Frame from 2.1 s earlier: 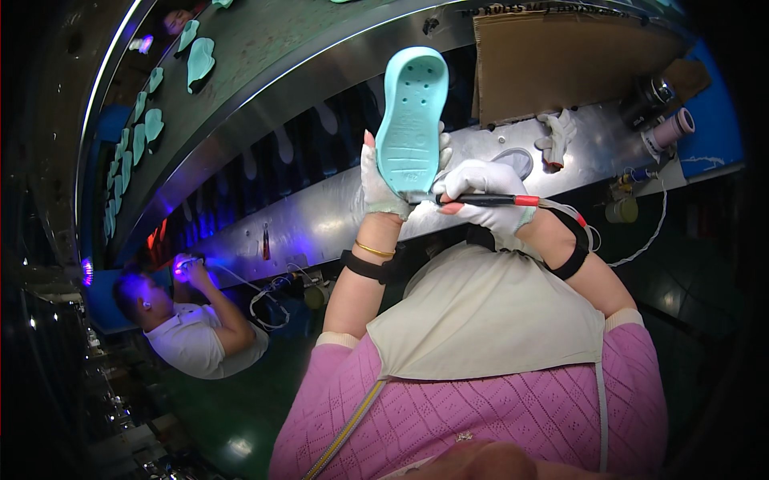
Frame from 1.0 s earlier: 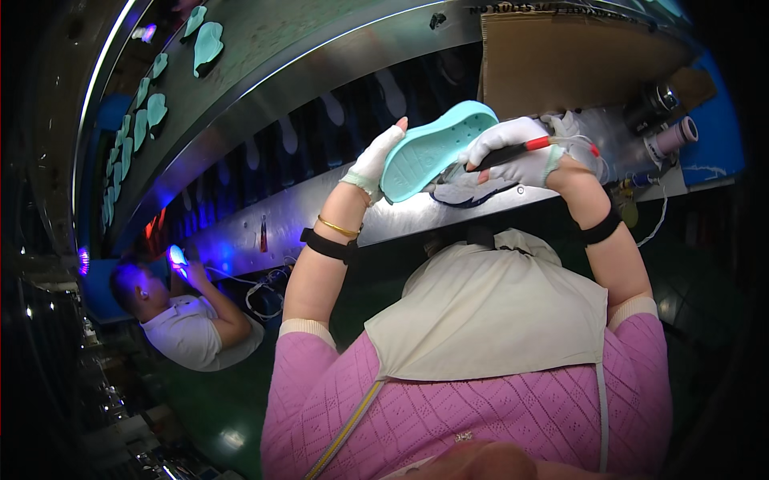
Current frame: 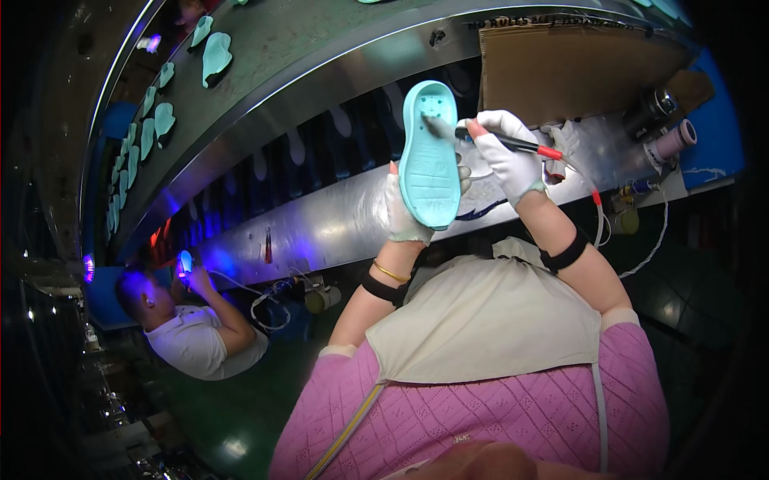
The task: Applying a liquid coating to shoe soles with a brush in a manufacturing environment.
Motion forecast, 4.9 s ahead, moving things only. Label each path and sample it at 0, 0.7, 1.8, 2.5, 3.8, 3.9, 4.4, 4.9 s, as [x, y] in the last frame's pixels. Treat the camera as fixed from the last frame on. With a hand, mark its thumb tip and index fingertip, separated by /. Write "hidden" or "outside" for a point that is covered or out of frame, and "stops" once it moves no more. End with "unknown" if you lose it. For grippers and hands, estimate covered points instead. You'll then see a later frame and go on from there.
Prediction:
black and red brush with feed tube: [495, 138] [483, 180] [508, 177] [494, 178] [444, 177] [442, 178] [455, 223] [467, 211]
turquoise shoe sole: [430, 154] [412, 155] [245, 42] [247, 53] stops
turquoise shoe sole: [216, 56] [216, 56] [216, 56] [215, 75] [415, 209] [410, 210] [410, 227] [394, 196]
left hand: [396, 160]/[442, 144] [372, 163]/[415, 147] [229, 57]/[265, 33] [221, 104]/[212, 102] [350, 175]/[390, 146] [344, 174]/[386, 145] [353, 183]/[414, 167] [355, 204]/[419, 170]
right hand: [471, 124]/[472, 127] [458, 183]/[461, 173] [490, 179]/[491, 175] [476, 185]/[475, 173] [421, 184]/[420, 169] [419, 184]/[419, 169] [437, 233]/[438, 223] [445, 220]/[451, 209]

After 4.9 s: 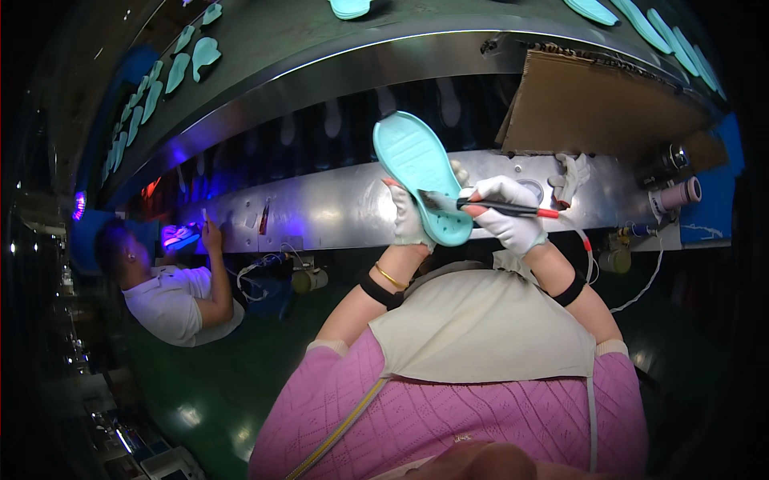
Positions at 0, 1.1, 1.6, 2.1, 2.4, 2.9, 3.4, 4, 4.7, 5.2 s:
black and red brush with feed tube: [490, 205] [485, 216] [505, 197] [521, 154] [500, 177] [490, 204] [497, 207] [498, 210] [489, 205] [480, 199]
turquoise shoe sole: [421, 176] [442, 179] [418, 157] [456, 187] [454, 186] [433, 170] [422, 159] [438, 131] [456, 146] [457, 168]
left hand: [379, 176]/[447, 159] [417, 150]/[448, 157] [395, 144]/[425, 138] [432, 169]/[467, 163] [418, 165]/[461, 157] [398, 160]/[439, 143] [373, 153]/[426, 133] [388, 146]/[446, 123] [401, 130]/[451, 141] [417, 137]/[444, 155]
right hand: [468, 209]/[475, 200] [464, 234]/[466, 226] [483, 212]/[488, 205] [498, 148]/[504, 140] [478, 175]/[481, 165] [470, 207]/[472, 196] [471, 212]/[477, 204] [474, 216]/[481, 205] [468, 213]/[472, 196] [466, 218]/[460, 203]

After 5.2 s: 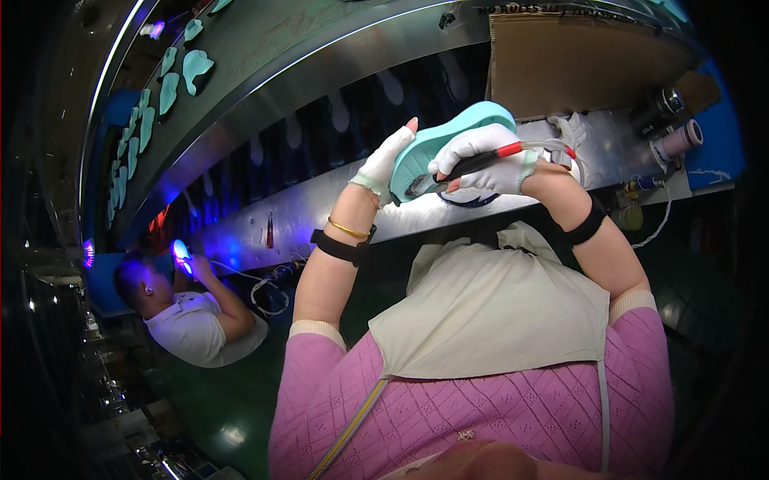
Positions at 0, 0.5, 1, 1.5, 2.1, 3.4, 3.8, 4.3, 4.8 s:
black and red brush with feed tube: [466, 166] [469, 172] [463, 172] [471, 143] [474, 165] [489, 114] [484, 130] [490, 128] [464, 133]
turquoise shoe sole: [445, 144] [420, 126] [418, 135] [417, 136] [409, 152] [250, 16] [241, 14] stops
turquoise shoe sole: [196, 70] [196, 70] [196, 70] [196, 70] [196, 70] [196, 70] [191, 54] [187, 99] [384, 194]
left hand: [397, 119]/[429, 134] [374, 127]/[426, 122] [374, 148]/[418, 133] [379, 146]/[422, 131] [369, 156]/[420, 145] [227, 43]/[253, 28] [205, 73]/[191, 57] [120, 134]/[135, 124] [329, 143]/[401, 127]
right hand: [456, 188]/[446, 173] [443, 183]/[447, 177] [434, 179]/[439, 173] [444, 142]/[447, 142] [453, 168]/[455, 159] [469, 117]/[472, 103] [460, 135]/[466, 122] [468, 135]/[470, 121] [447, 140]/[449, 123]

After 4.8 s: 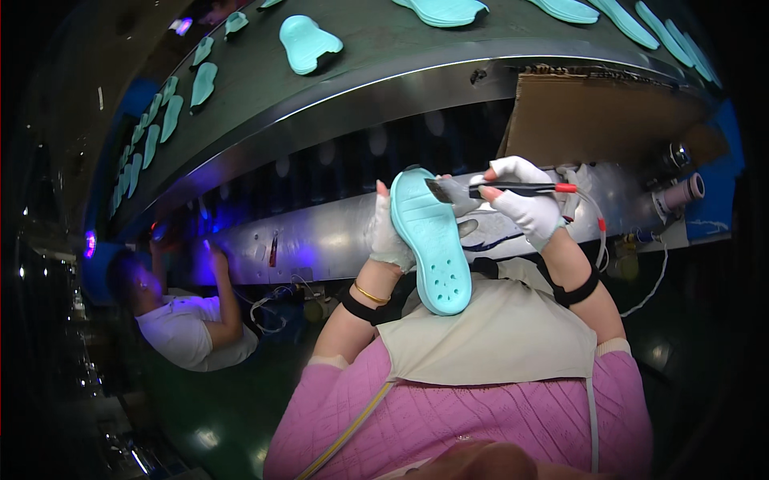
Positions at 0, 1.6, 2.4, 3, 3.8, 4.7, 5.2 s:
black and red brush with feed tube: [502, 187] [502, 242] [491, 246] [502, 227] [510, 193] [503, 225] [496, 238]
turquoise shoe sole: [431, 240] [436, 199] [449, 205] [444, 206] [466, 224] [435, 192] [442, 169]
left hand: [374, 178]/[443, 172] [389, 198]/[456, 176] [416, 175]/[457, 179] [428, 162]/[452, 180] [424, 196]/[474, 191] [379, 177]/[438, 156] [390, 174]/[446, 150]
right hand: [486, 192]/[489, 176] [478, 244]/[486, 232] [469, 259]/[473, 253] [481, 238]/[485, 233] [487, 190]/[492, 184] [476, 226]/[481, 220] [470, 244]/[477, 231]

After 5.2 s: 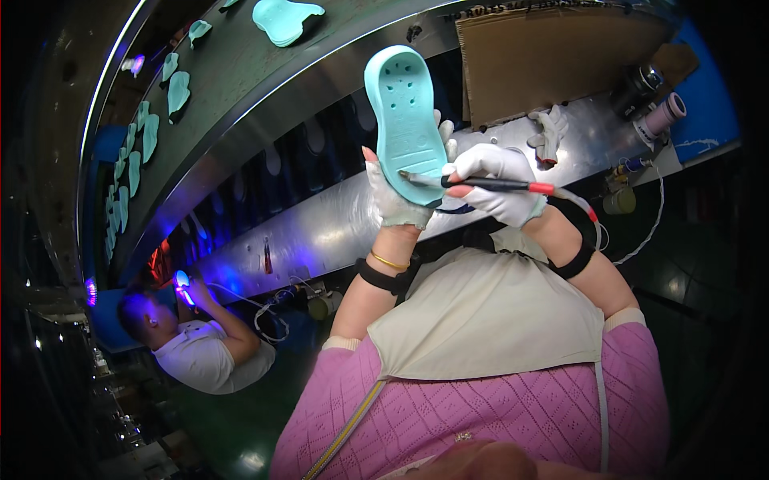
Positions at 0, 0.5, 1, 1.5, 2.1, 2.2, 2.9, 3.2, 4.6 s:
black and red brush with feed tube: [478, 182] [475, 197] [464, 184] [483, 155] [459, 188] [464, 173] [470, 138] [481, 140] [480, 154]
turquoise shoe sole: [406, 125] [407, 122] [438, 153] [432, 150] [413, 144] [414, 143] [416, 152] [409, 153] [251, 54]
left hand: [361, 146]/[412, 111] [355, 124]/[415, 107] [400, 130]/[427, 141] [391, 134]/[426, 141] [377, 154]/[420, 138] [376, 155]/[421, 138] [377, 157]/[431, 144] [369, 157]/[413, 142] [196, 114]/[192, 103]
right hand: [454, 194]/[458, 179] [452, 211]/[452, 197] [451, 206]/[444, 193] [463, 179]/[459, 165] [434, 186]/[438, 181] [438, 174]/[442, 169] [445, 140]/[452, 130] [460, 145]/[464, 140] [461, 159]/[463, 151]

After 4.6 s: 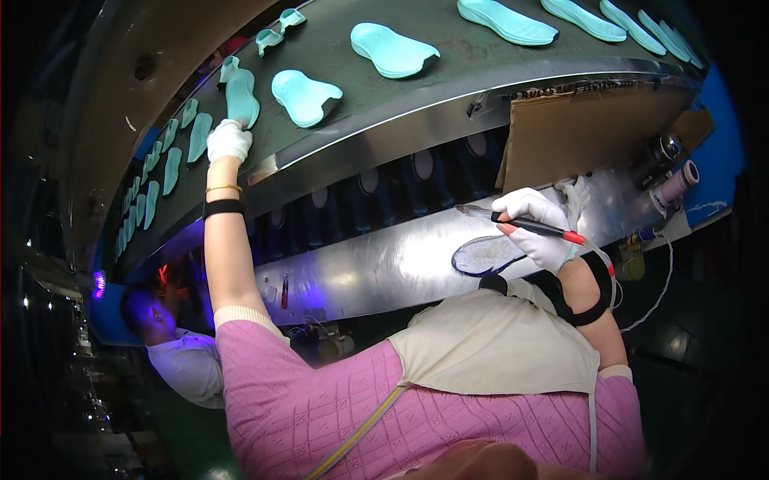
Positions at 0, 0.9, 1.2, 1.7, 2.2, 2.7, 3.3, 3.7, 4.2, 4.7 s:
black and red brush with feed tube: [521, 223] [517, 225] [493, 220] [487, 260] [517, 265] [513, 277] [512, 269] [506, 264] [514, 247] [527, 226]
turquoise shoe sole: [242, 97] [428, 303] [452, 280] [456, 266] [469, 273] [442, 232] [460, 234] [458, 233] [457, 232] [442, 242]
left hand: [248, 136]/[244, 123] [372, 256]/[431, 232] [383, 243]/[435, 213] [403, 229]/[448, 208] [420, 248]/[477, 234] [395, 242]/[459, 207] [410, 221]/[474, 210] [442, 201]/[465, 211] [442, 204]/[458, 211] [404, 223]/[448, 214]
right hand: [504, 226]/[508, 220] [499, 235]/[500, 220] [471, 226]/[473, 212] [469, 259]/[470, 250] [498, 271]/[497, 265] [492, 282]/[494, 273] [497, 294]/[492, 280] [490, 282]/[491, 278] [498, 257]/[501, 253] [507, 229]/[510, 218]

